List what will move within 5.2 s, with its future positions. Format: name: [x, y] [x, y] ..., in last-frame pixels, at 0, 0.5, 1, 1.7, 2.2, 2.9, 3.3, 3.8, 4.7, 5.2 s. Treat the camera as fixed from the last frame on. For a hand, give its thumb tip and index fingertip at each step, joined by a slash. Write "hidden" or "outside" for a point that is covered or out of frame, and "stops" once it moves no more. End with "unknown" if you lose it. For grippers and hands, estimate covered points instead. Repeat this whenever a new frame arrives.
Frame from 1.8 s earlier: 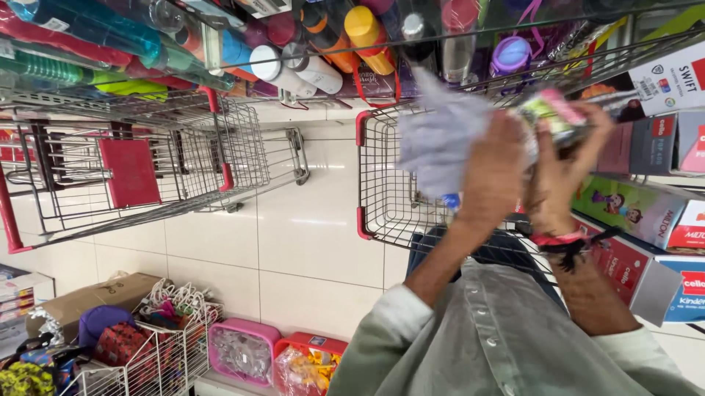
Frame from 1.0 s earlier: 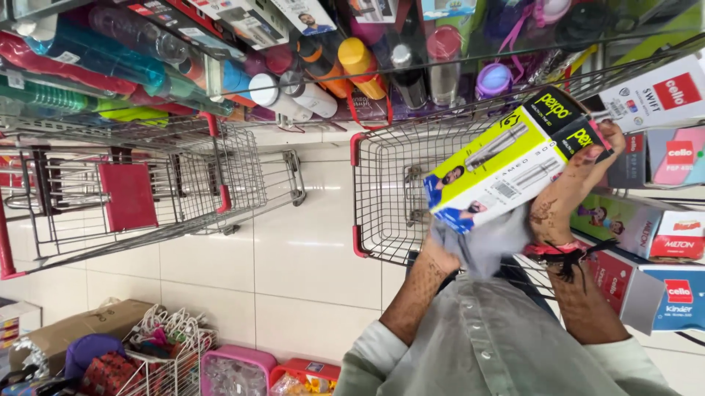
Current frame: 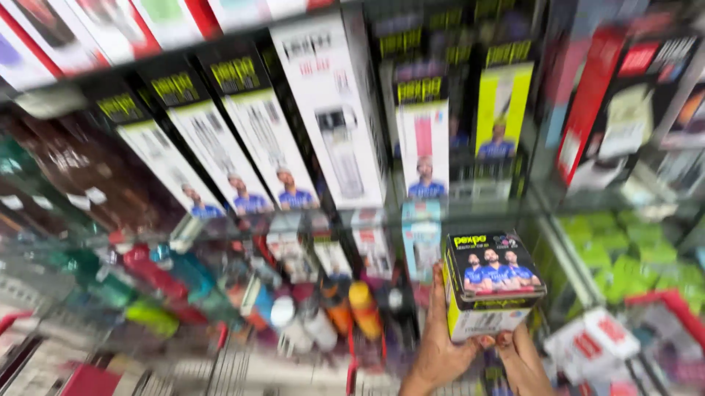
tall Pexpo Cameo steel bottle box: [488, 286] [524, 149] [508, 152] hidden hidden hidden hidden hidden hidden hidden
left hand: [495, 341]/[435, 268] [510, 195]/[480, 152] [503, 179]/[479, 145] [455, 345]/[450, 326] outside outside outside outside outside outside
right hand: [503, 333]/[504, 304] [536, 191]/[535, 164] [516, 178]/[522, 155] [522, 371]/[535, 348] outside outside outside outside outside outside

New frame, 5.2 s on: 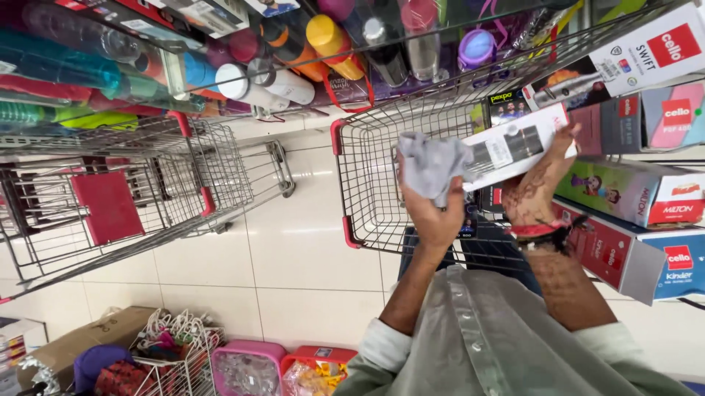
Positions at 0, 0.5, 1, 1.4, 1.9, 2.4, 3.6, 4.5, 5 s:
grey cleaning cloth: [432, 165] [442, 178] [447, 144] [431, 218] [488, 123] [440, 208] [401, 162] stops
red and white Milton flask box: [512, 148] [523, 153] [495, 166] [524, 155] [480, 215] [506, 162] [530, 111] outside outside
left hand: [454, 180]/[413, 152] [469, 192]/[437, 169] [443, 173]/[471, 165] [422, 183]/[453, 174] [484, 135]/[479, 112] [426, 173]/[450, 174] [511, 162]/[478, 93] outside outside
right hand: [581, 126]/[562, 123] [600, 126]/[565, 120] [543, 161]/[521, 155] [606, 127]/[563, 119] [520, 166]/[518, 152] [559, 145]/[571, 134] [496, 163]/[582, 51] outside outside

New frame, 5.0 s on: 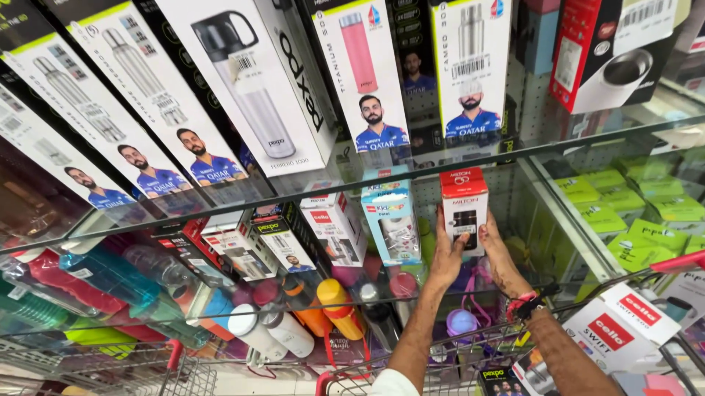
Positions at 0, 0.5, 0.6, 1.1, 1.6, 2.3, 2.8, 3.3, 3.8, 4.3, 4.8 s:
red and white Milton flask box: [464, 211] [456, 293] stops
left hand: [467, 235]/[439, 206] [464, 240]/[431, 217] [460, 259]/[433, 234] outside outside outside outside outside outside outside outside
right hand: [484, 228]/[481, 204] [485, 236]/[503, 211] [481, 256]/[512, 227] outside outside outside outside outside outside outside outside

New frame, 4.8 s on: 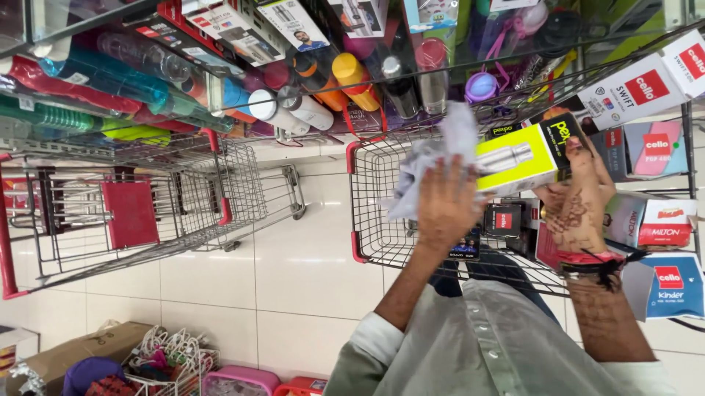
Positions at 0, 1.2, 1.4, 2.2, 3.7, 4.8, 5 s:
grey cleaning cloth: [432, 163] [433, 154] [432, 210] hidden hidden hidden hidden
small lime and black Pexpo flask box: [520, 156] [496, 165] [487, 172] [469, 205] outside outside outside
left hand: [489, 197]/[476, 165] [423, 140]/[419, 117] [410, 139]/[431, 139] [465, 152]/[488, 161] [586, 48]/outside outside outside
right hand: [573, 146]/[567, 134] [548, 178]/[532, 175] [544, 176]/[536, 167] [497, 194]/[512, 158] [646, 58]/[623, 4] outside outside

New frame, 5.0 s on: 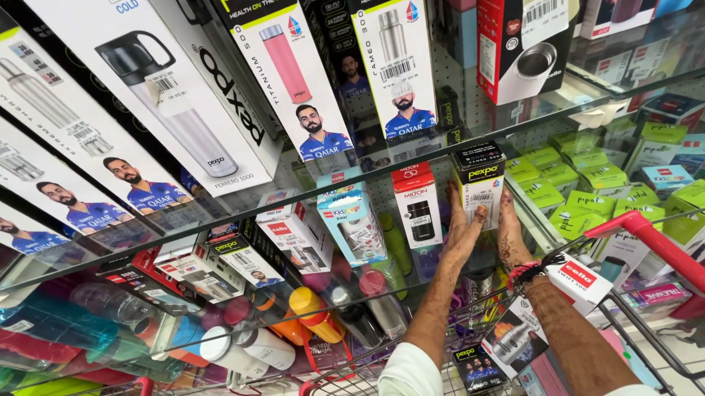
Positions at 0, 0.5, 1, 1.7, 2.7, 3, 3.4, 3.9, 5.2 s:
small lime and black Pexpo flask box: [479, 185] [480, 185] [460, 223] stops
left hand: [485, 211]/[452, 180] [474, 209]/[451, 189] [422, 357]/[411, 344] outside outside outside outside outside outside
right hand: [510, 194]/[495, 180] [506, 194]/[498, 182] [461, 325]/[470, 309] outside outside outside outside outside [516, 388]/[527, 362]

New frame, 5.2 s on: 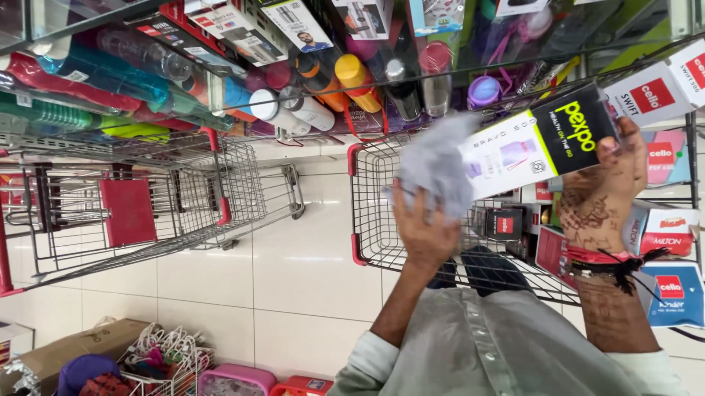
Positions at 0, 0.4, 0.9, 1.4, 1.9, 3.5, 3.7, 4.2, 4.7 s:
grey cleaning cloth: [437, 167] [442, 192] [453, 205] [442, 259] [436, 270] hidden hidden hidden hidden
Pexpo Bravo 500 purple bottle box: [529, 148] [532, 176] [520, 191] [531, 170] [514, 186] [500, 173] [480, 148] outside outside
left hand: [468, 213]/[458, 191] [434, 177]/[440, 168] [479, 143]/[494, 140] [465, 195]/[488, 201] [455, 215]/[480, 221] [471, 224]/[443, 156] [481, 205]/[439, 130] outside outside
right hand: [603, 139]/[623, 118] [625, 140]/[628, 107] [590, 152]/[581, 120] [651, 148]/[620, 102] [560, 203]/[595, 133] [522, 176]/[542, 112] [497, 150]/[535, 62] [458, 20]/outside outside

